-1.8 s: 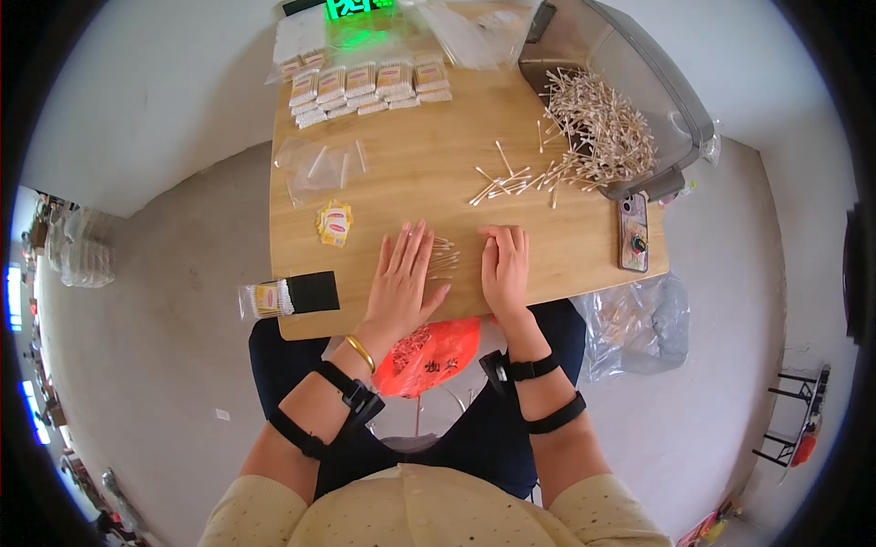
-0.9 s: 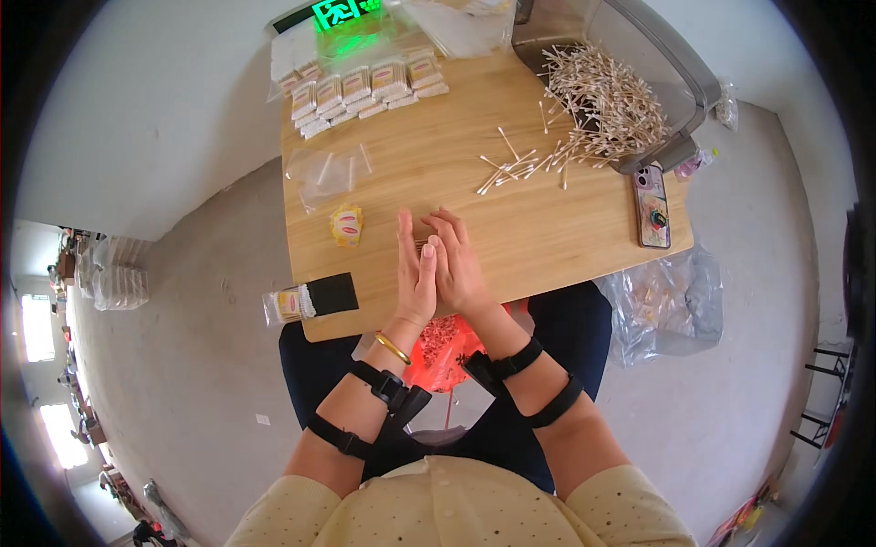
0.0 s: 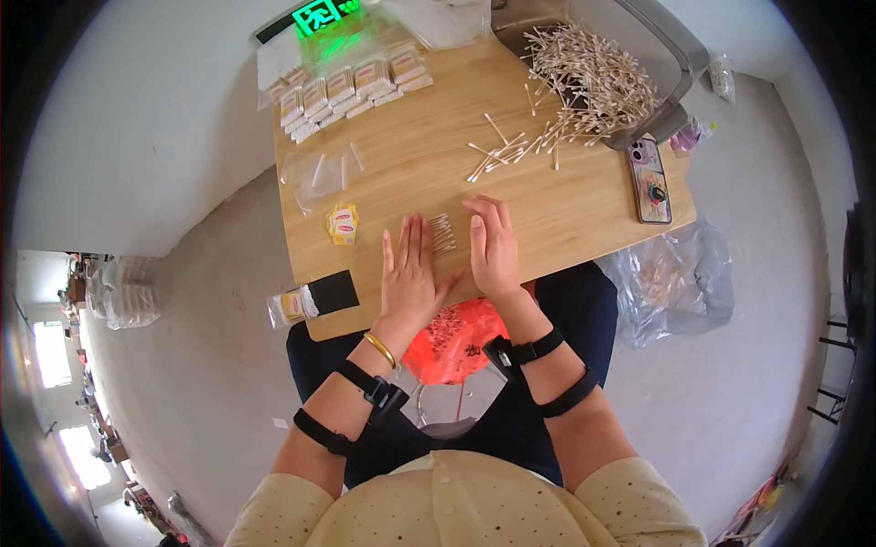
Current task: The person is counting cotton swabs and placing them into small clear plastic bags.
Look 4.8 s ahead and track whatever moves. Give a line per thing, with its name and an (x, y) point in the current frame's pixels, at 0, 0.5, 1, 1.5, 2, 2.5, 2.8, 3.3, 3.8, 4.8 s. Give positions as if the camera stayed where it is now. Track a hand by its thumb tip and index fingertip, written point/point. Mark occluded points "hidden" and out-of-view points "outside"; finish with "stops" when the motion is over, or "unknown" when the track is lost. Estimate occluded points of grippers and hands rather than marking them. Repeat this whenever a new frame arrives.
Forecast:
row of cotton swabs: (438, 232) (439, 241) (414, 252) (430, 245) stops
few loose cotton swabs: (491, 161) (491, 161) (491, 161) (491, 161) (481, 171) (464, 175) (457, 209) (441, 257) (436, 258) (434, 261)
left hand: (458, 272)/(423, 222) (451, 271)/(414, 222) (440, 267)/(396, 227) (431, 274)/(394, 228) (437, 276)/(409, 231) (437, 276)/(407, 233) (442, 277)/(410, 233) stops
right hand: (477, 217)/(470, 203) (478, 216)/(470, 201) (413, 236)/(408, 215) (481, 235)/(476, 220) (480, 170)/(475, 167) (458, 178)/(457, 172) (455, 209)/(451, 202) (469, 271)/(451, 258) (462, 271)/(444, 256) (455, 260)/(439, 244)

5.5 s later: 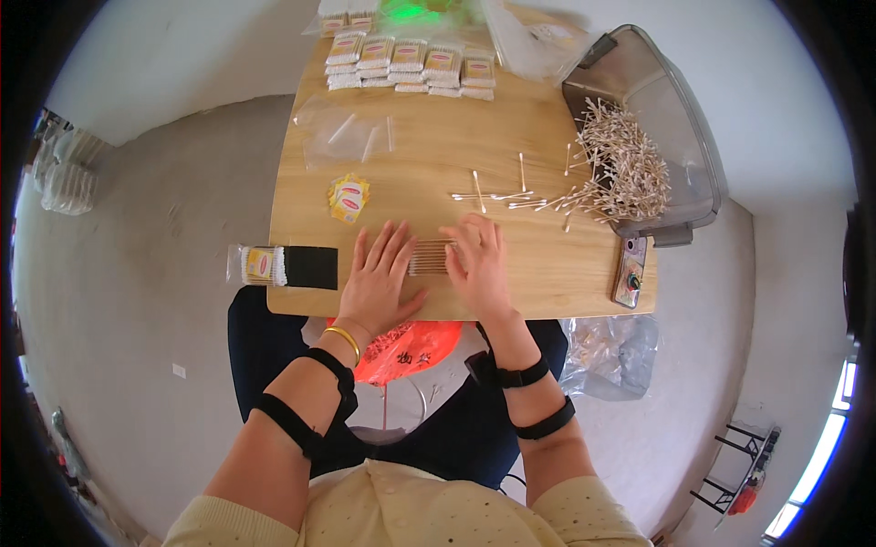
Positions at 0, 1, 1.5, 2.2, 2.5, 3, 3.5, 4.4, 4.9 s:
row of cotton swabs: (430, 257) (430, 257) (430, 257) (427, 251) (415, 249) (422, 247) (357, 254) (316, 258) (294, 260)
few loose cotton swabs: (476, 196) (435, 223) hidden hidden hidden hidden hidden hidden hidden
left hand: (422, 292)/(411, 239) (422, 289)/(414, 231) (418, 294)/(414, 235) (428, 287)/(396, 225) (426, 283)/(396, 222) (436, 273)/(401, 219) (273, 280)/(242, 249) (248, 233)/(271, 245) (248, 228)/(265, 249)
right hand: (453, 250)/(448, 230) (433, 229)/(436, 224) (473, 221)/(471, 217) (425, 272)/(454, 225) (409, 269)/(437, 221) (414, 265)/(439, 220) (354, 269)/(373, 225) unknown

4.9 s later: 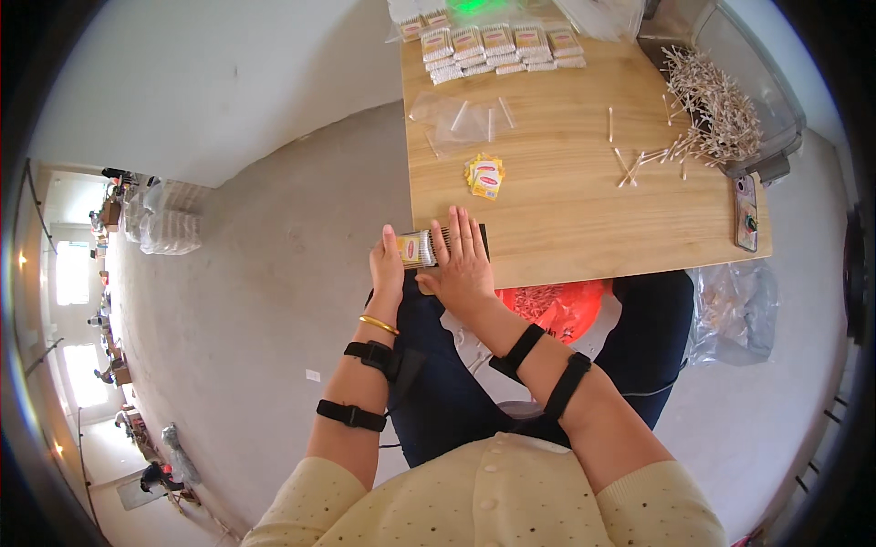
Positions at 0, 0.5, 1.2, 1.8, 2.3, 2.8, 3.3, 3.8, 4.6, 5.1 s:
clear swab bag with yellow label: (412, 249) (409, 252) (415, 251) (416, 248) (408, 247) (406, 246) (338, 266) (411, 335) (550, 399) (555, 360)
left hand: (383, 225)/(401, 244) (380, 226)/(388, 245) (374, 237)/(396, 240) (409, 239)/(416, 236) (417, 236)/(421, 236) (420, 232)/(424, 233) (338, 263)/(349, 252) (390, 344)/(375, 287) (522, 362)/(525, 348) (540, 328)/(533, 317)
right hand: (419, 275)/(439, 218) (439, 277)/(463, 218) (443, 271)/(451, 225) (451, 249)/(450, 227) (451, 258)/(444, 239) (442, 251)/(435, 237) (375, 271)/(378, 266) (466, 316)/(468, 309) (579, 353)/(574, 343) (574, 325)/(576, 316)

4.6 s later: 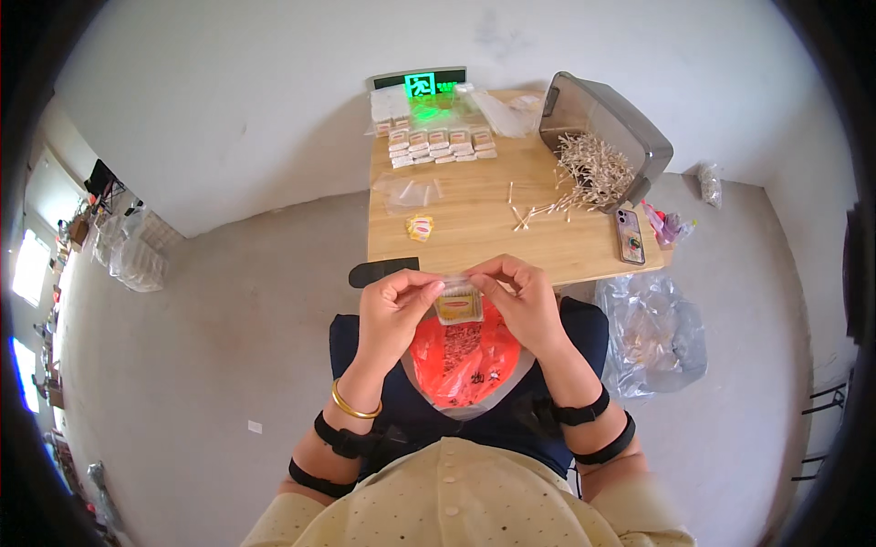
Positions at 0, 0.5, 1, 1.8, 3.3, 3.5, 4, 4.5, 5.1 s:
clear swab bag with yellow label: (458, 302) (460, 290) (463, 269) (460, 278) (461, 308) (458, 281) (448, 296) (447, 313) (456, 333)
left hand: (439, 286)/(441, 283) (451, 278)/(447, 273) (457, 260)/(444, 265) (457, 267)/(451, 258) (473, 328)/(475, 319) (448, 297)/(454, 283) (441, 309)/(434, 282) (444, 326)/(431, 296) (444, 351)/(432, 318)
right hand: (475, 280)/(472, 277) (474, 275)/(475, 271) (466, 262)/(475, 264) (465, 275)/(477, 274) (466, 286)/(480, 288) (496, 263)/(498, 264) (462, 304)/(462, 268) (463, 327)/(448, 292) (458, 350)/(458, 315)

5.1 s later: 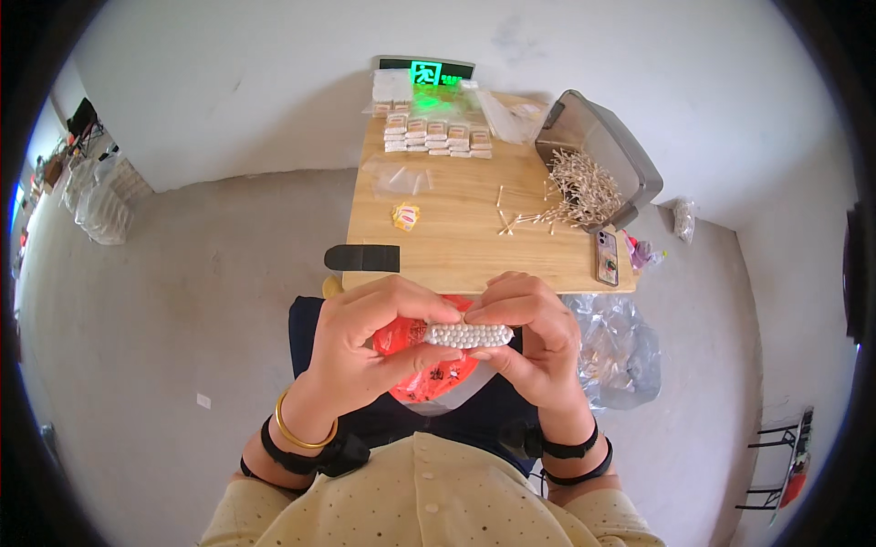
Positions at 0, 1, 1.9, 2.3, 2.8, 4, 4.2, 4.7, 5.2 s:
clear swab bag with yellow label: (468, 335) (465, 354) (466, 348) (467, 355) (443, 339) (424, 288) (425, 288) (424, 291) (421, 295)
left hand: (453, 352)/(448, 317) (452, 366)/(462, 335) (449, 352)/(463, 321) (453, 359)/(456, 324) (441, 347)/(448, 314) (426, 292)/(407, 241) (425, 295)/(406, 244) (427, 301)/(405, 249) (427, 309)/(403, 256)
right hand: (466, 352)/(474, 316) (476, 367)/(478, 333) (474, 367)/(483, 332) (447, 370)/(449, 334) (465, 361)/(471, 312) (447, 336)/(459, 276) (450, 336)/(461, 280) (450, 340)/(454, 288) (452, 337)/(456, 294)

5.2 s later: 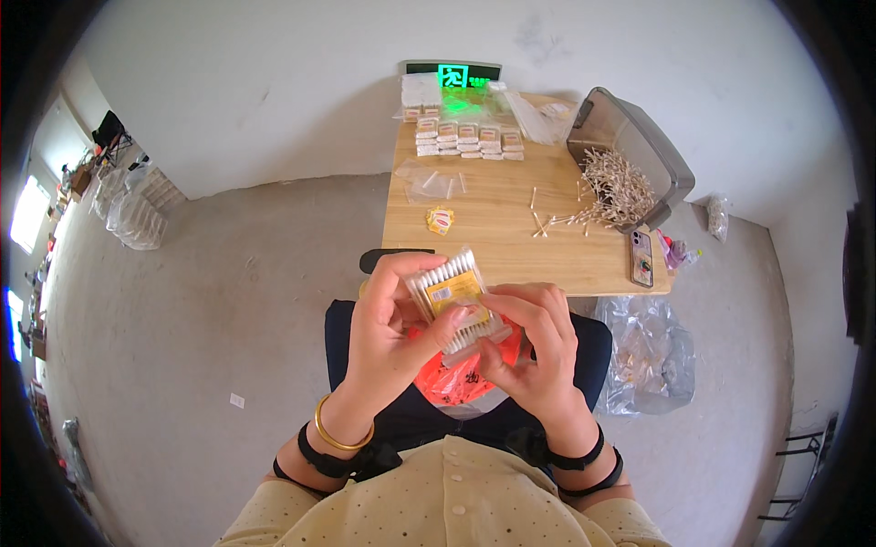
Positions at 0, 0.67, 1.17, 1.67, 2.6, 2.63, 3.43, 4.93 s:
clear swab bag with yellow label: (456, 299) (451, 320) (448, 316) (454, 321) (492, 323) (494, 320) (494, 286) (428, 129)
left hand: (461, 314)/(438, 261) (475, 333)/(465, 286) (443, 308)/(436, 294) (453, 321)/(452, 305) (495, 341)/(500, 295) (493, 341)/(499, 295) (475, 308)/(462, 293) (482, 263)/(475, 267)
right hand: (486, 341)/(491, 298) (476, 333)/(483, 307) (498, 333)/(482, 311) (502, 342)/(489, 325) (503, 308)/(495, 299) (504, 308)/(496, 298) (525, 277)/(522, 272) (478, 162)/(482, 157)

